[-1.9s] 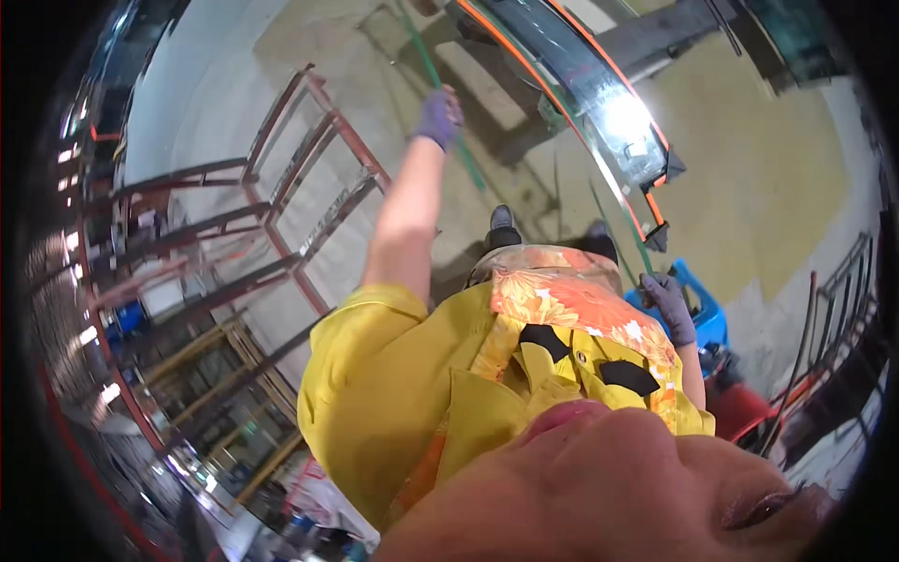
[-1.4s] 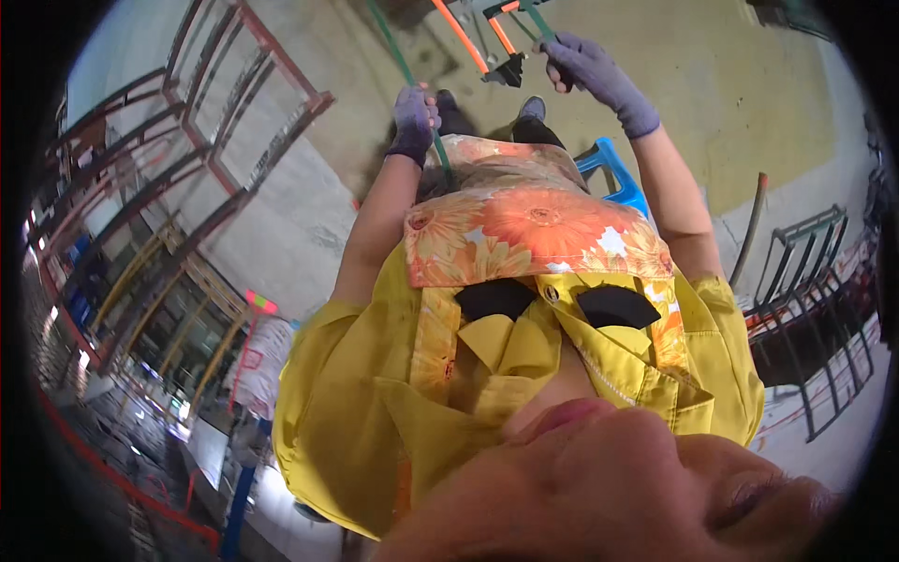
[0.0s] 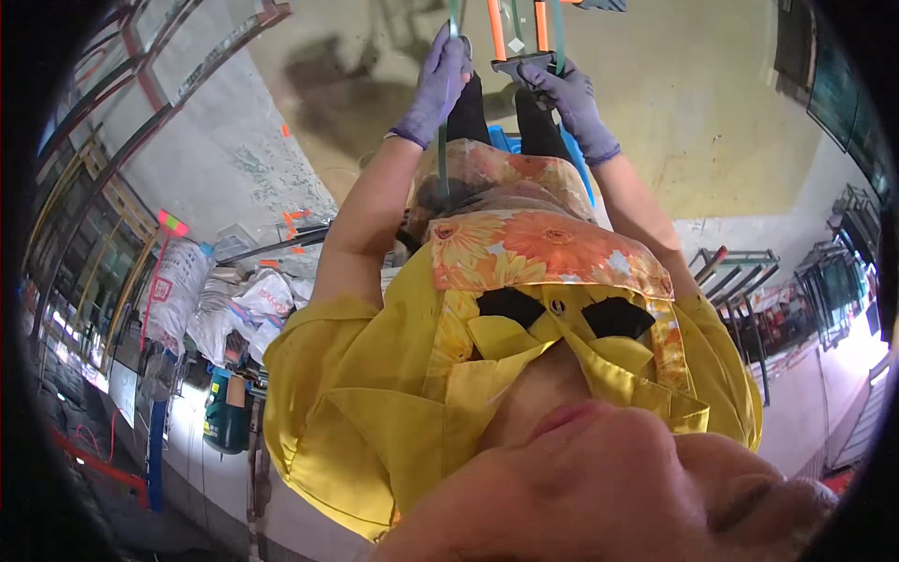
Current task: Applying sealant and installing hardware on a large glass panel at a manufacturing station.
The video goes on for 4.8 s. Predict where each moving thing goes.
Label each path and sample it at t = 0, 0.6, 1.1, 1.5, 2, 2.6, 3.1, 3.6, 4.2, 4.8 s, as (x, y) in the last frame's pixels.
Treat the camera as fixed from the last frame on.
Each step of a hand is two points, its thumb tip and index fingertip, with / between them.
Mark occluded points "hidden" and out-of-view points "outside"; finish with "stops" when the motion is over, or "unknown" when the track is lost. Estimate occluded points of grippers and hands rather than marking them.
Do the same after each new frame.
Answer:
green plastic strap: (452, 20) (553, 45) (558, 48) (475, 132) (597, 49) (588, 53) outside (572, 63) (620, 53) (606, 58)
left hand: (464, 44)/(469, 28) (509, 30)/(513, 28) (517, 26)/(518, 23) (513, 35)/(507, 38) (505, 37)/(504, 33) (508, 35)/(516, 33) (457, 42)/(467, 45) (501, 90)/(506, 83) (533, 95)/(530, 70) (519, 110)/(527, 99)
right hand: (528, 70)/(533, 68) (531, 82)/(530, 90) (533, 80)/(528, 98) (529, 84)/(520, 90) (575, 65)/(566, 64) (571, 59)/(563, 56) (613, 111)/(594, 98) outside outside outside

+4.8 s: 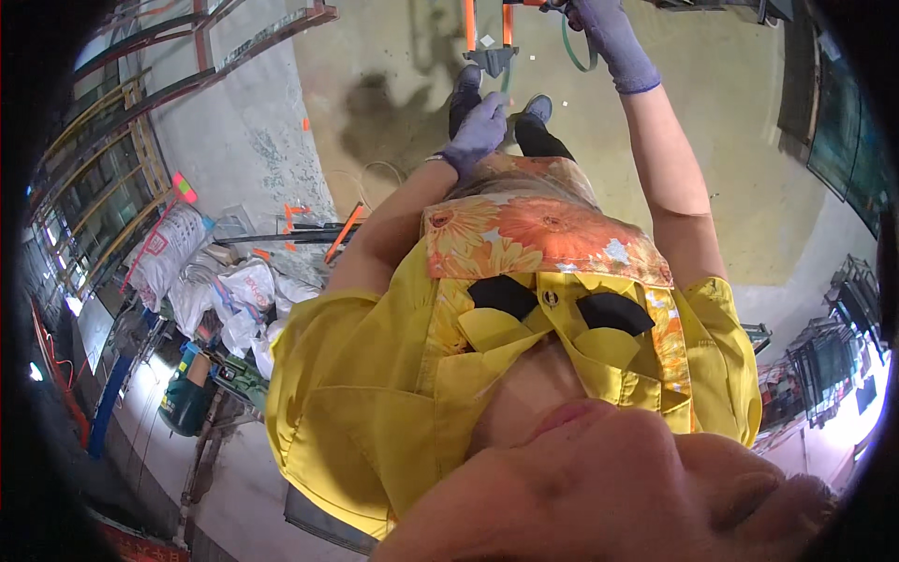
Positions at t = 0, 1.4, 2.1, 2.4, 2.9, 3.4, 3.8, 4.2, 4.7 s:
green plastic strap: (576, 59) outside outside outside outside outside outside outside outside
pneumatic strapping tool: hidden hidden (551, 274) (551, 274) (565, 285) (592, 133) outside outside outside
left hand: (501, 111)/(510, 103) outside outside outside outside outside outside outside outside
right hand: outside (514, 36)/(497, 45) (527, 164)/(527, 161) (522, 258)/(520, 246) (541, 268)/(539, 261) (552, 184)/(551, 187) (567, 46)/(585, 45) (564, 17)/(573, 16) (565, 16)/(567, 15)

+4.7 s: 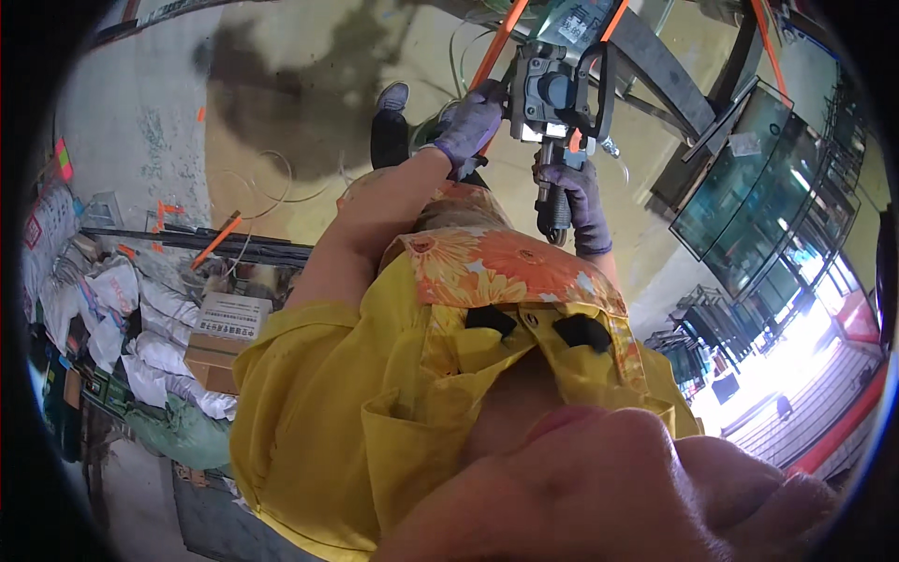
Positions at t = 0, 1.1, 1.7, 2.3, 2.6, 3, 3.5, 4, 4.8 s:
green plastic strap: (517, 31) (519, 38) (480, 96) (445, 154) (444, 157) (445, 158) (447, 155) outside outside
pneumatic strapping tool: (558, 110) (551, 109) (544, 77) (521, 109) (525, 115) (525, 113) (519, 109) (567, 67) (565, 63)
left hand: (502, 93)/(507, 94) (508, 93)/(515, 94) (512, 107)/(509, 99) (491, 89)/(482, 87) (494, 97)/(486, 92) (485, 110)/(481, 98) (480, 106)/(475, 99) (484, 101)/(476, 96) (483, 93)/(481, 91)
right hand: (551, 170)/(547, 158) (548, 171)/(546, 154) (524, 125)/(521, 119) (580, 100)/(541, 91) (579, 101)/(546, 98) (579, 97)/(548, 99) (577, 90)/(551, 78) (559, 83)/(541, 89) (541, 76)/(530, 83)

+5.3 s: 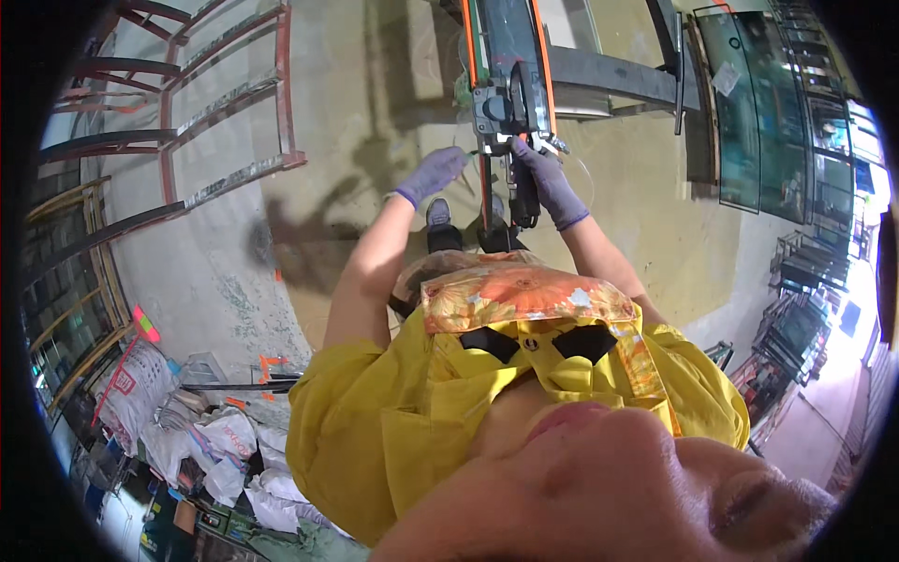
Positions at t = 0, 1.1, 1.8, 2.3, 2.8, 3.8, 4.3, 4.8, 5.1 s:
green plastic strap: (458, 156) (458, 156) (458, 156) hidden hidden hidden (585, 199) (444, 142) (576, 107)
pneumatic strapping tool: (510, 124) (511, 122) (505, 127) (495, 128) (612, 151) (660, 75) stops
short green strap offcut: (464, 176) (425, 176) (478, 216) (480, 226) (488, 226) (514, 225) hidden hidden hidden
left hand: (466, 166)/(466, 166) (443, 201)/(446, 206) (494, 209)/(484, 208) (484, 213)/(482, 204) (459, 206)/(455, 215) (512, 199)/(529, 197) unknown
right hand: (517, 142)/(516, 152) (518, 142)/(513, 147) (509, 168)/(502, 168) (511, 182)/(495, 180) (629, 189)/(619, 187) (627, 153)/(617, 134) (645, 231)/(639, 222) (683, 184)/(677, 178) (680, 177)/(666, 153)

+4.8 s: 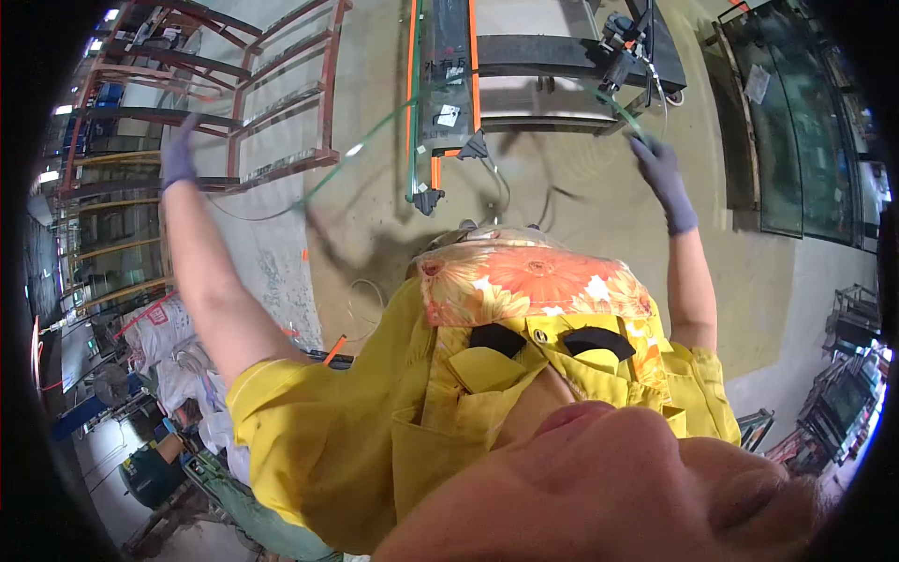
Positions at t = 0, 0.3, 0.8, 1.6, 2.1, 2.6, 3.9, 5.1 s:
green plastic strap: (386, 124) (471, 71) (331, 210) outside outside outside (526, 57) (530, 184)
left hand: (191, 117)/(190, 120) (452, 96)/(460, 48) (188, 180)/(183, 174) (487, 69)/(497, 62) (496, 37)/(502, 36) (487, 30)/(495, 25) (417, 147)/(420, 146) (479, 224)/(485, 224)
right hand: (633, 143)/(631, 142) (495, 69)/(488, 56) (701, 170)/(701, 173) outside outside outside (525, 248)/(513, 257) (523, 230)/(515, 232)

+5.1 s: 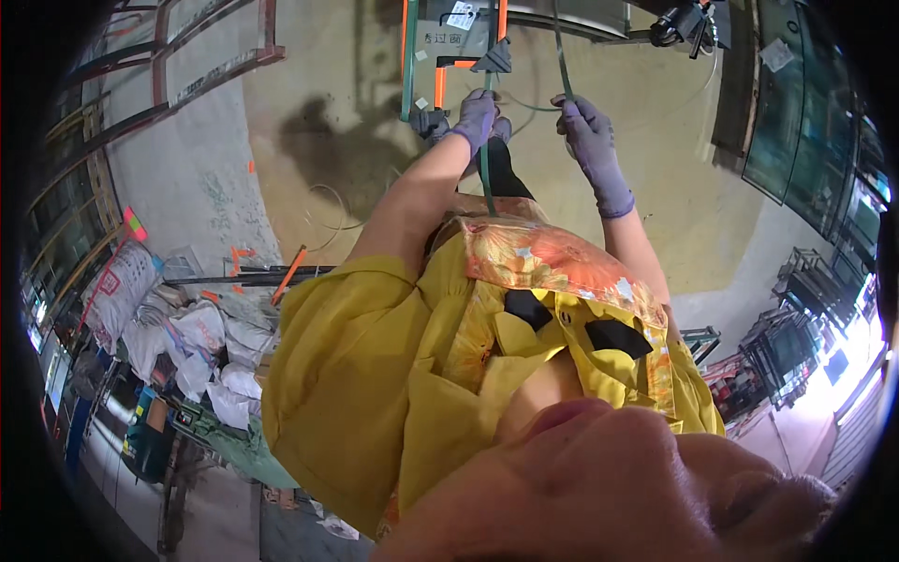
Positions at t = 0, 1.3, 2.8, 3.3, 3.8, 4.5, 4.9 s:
green plastic strap: (559, 56) outside outside outside (497, 75) hidden hidden
pneumatic strapping tool: (688, 24) (688, 24) outside outside (525, 1) (519, 11) (508, 13)
left hand: (491, 93)/(498, 94) (508, 8)/(518, 11) (497, 18)/(501, 11) (514, 15)/(509, 9) (499, 11)/(493, 11) (506, 22)/(503, 27) (491, 15)/(492, 20)
right hand: (567, 104)/(554, 105) (490, 100)/(478, 108) (566, 28)/(561, 28) (532, 11)/(532, 14) outside outside outside

